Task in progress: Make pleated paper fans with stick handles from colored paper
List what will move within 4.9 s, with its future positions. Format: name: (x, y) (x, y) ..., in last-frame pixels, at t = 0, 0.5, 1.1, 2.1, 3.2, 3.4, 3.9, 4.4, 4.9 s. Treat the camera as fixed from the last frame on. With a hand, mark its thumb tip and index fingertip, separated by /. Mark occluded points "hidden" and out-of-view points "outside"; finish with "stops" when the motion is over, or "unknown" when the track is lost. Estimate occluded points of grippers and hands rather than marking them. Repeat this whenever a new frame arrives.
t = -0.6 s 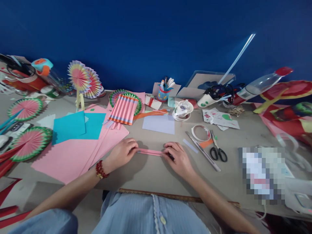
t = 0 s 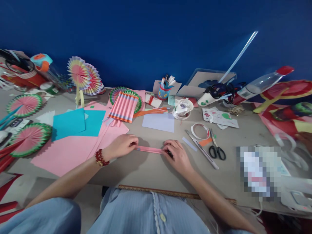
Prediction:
left hand: (136, 144)/(135, 148) (136, 145)/(135, 148) (136, 145)/(135, 148) (137, 145)/(137, 145) (138, 159)/(150, 148) (139, 162)/(151, 149) (148, 178)/(156, 150) (145, 176)/(152, 148) (146, 173)/(152, 148)
right hand: (164, 150)/(163, 152) (163, 150)/(164, 153) (163, 150)/(166, 152) (167, 152)/(155, 148) (164, 154)/(153, 150) (165, 154)/(153, 150) (165, 154)/(155, 150) (170, 154)/(160, 147) (166, 157)/(159, 148)

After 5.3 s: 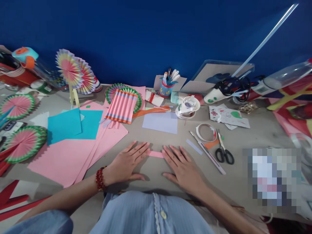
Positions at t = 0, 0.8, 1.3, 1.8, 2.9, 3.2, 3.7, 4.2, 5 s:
pink pleated paper with orange and lavender stripes: (154, 154) (153, 153) (152, 152) (154, 155) (158, 150) (159, 146) (157, 145) (157, 142) (161, 160)
left hand: (146, 180)/(152, 150) (142, 175)/(146, 150) (142, 172)/(143, 147) (138, 154)/(141, 149) (147, 149)/(148, 153) (144, 145)/(145, 148) (141, 146)/(144, 139) (143, 143)/(142, 150) (154, 153)/(152, 151)
right hand: (164, 171)/(161, 153) (165, 171)/(162, 153) (166, 170)/(165, 151) (167, 162)/(164, 146) (169, 150)/(170, 152) (175, 147)/(171, 145) (172, 152)/(167, 142) (171, 152)/(174, 129) (156, 160)/(156, 144)

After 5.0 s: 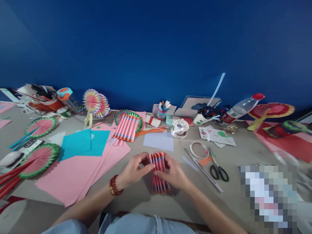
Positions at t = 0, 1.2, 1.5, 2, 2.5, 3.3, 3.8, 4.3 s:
left hand: (153, 164)/(151, 164) (155, 163)/(154, 152) (153, 162)/(154, 153) (154, 163)/(156, 156) (152, 161)/(155, 154) (147, 160)/(151, 152) (148, 163)/(152, 152) (147, 161)/(152, 153)
right hand: (154, 171)/(155, 158) (158, 163)/(159, 155) (158, 164)/(158, 155) (155, 165)/(156, 156) (157, 161)/(156, 155) (156, 163)/(155, 155) (153, 170)/(153, 157) (153, 171)/(152, 160)

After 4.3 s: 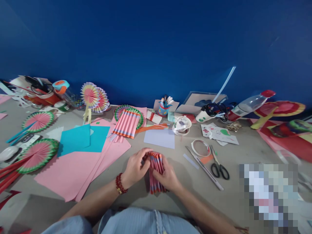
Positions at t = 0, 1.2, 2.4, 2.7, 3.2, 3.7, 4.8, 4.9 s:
pink pleated paper with orange and lavender stripes: (156, 172) (156, 173) (156, 171) (156, 171) (156, 170) (155, 166) (145, 173) (144, 174)
left hand: (147, 159)/(153, 151) (145, 156)/(150, 154) (151, 158)/(151, 146) (153, 160)/(151, 145) (151, 158)/(151, 145) (150, 156)/(150, 145) (150, 161)/(155, 159) (150, 162)/(155, 160)
right hand: (154, 168)/(153, 158) (154, 169)/(153, 161) (155, 163)/(155, 155) (156, 162)/(156, 154) (155, 162)/(157, 153) (156, 163)/(167, 143) (195, 163)/(193, 161) (219, 163)/(221, 165)

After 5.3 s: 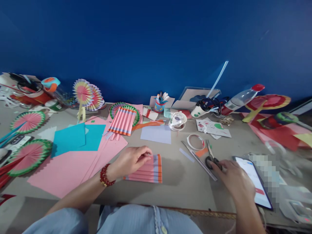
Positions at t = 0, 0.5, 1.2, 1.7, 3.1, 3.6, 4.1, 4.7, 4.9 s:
pink pleated paper with orange and lavender stripes: (144, 170) (144, 172) (141, 182) (140, 175) (143, 165) (144, 167) (140, 170) (136, 173) (136, 172)
black-handled scissors: (211, 157) (226, 157) (181, 175) (186, 167) (177, 153) (174, 157) (173, 162) (170, 166) (170, 168)
left hand: (148, 157)/(151, 156) (148, 161)/(152, 162) (149, 170)/(158, 165) (141, 165)/(159, 161) (150, 151)/(147, 149) (149, 155)/(152, 151) (151, 154)/(150, 157) (150, 161)/(153, 163) (151, 164)/(154, 164)
right hand: (212, 162)/(218, 166) (230, 165)/(232, 164) (194, 178)/(190, 170) (200, 172)/(195, 161) (184, 158)/(183, 148) (181, 159)/(179, 153) (184, 163)/(184, 159) (185, 166)/(184, 161) (186, 167)/(185, 163)

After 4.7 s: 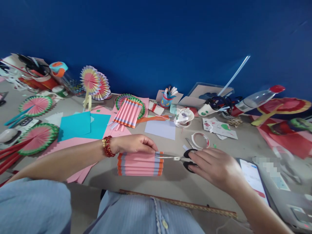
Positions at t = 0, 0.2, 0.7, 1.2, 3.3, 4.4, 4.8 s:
pink pleated paper with orange and lavender stripes: (140, 164) (141, 163) (141, 164) (140, 168) (141, 166) (147, 162) (157, 163)
black-handled scissors: (180, 159) (180, 160) (180, 161) (180, 162) (178, 162) (178, 151) (178, 148)
left hand: (155, 154)/(158, 156) (156, 156)/(159, 157) (156, 157)/(159, 157) (156, 156)/(159, 158) (158, 158)/(158, 158) (156, 150)/(153, 154) (154, 139)/(153, 142)
right hand: (190, 162)/(189, 157) (191, 163)/(190, 159) (192, 165)/(191, 160) (191, 166)/(191, 161) (190, 165)/(190, 163) (184, 156)/(189, 158) (176, 157)/(175, 148)

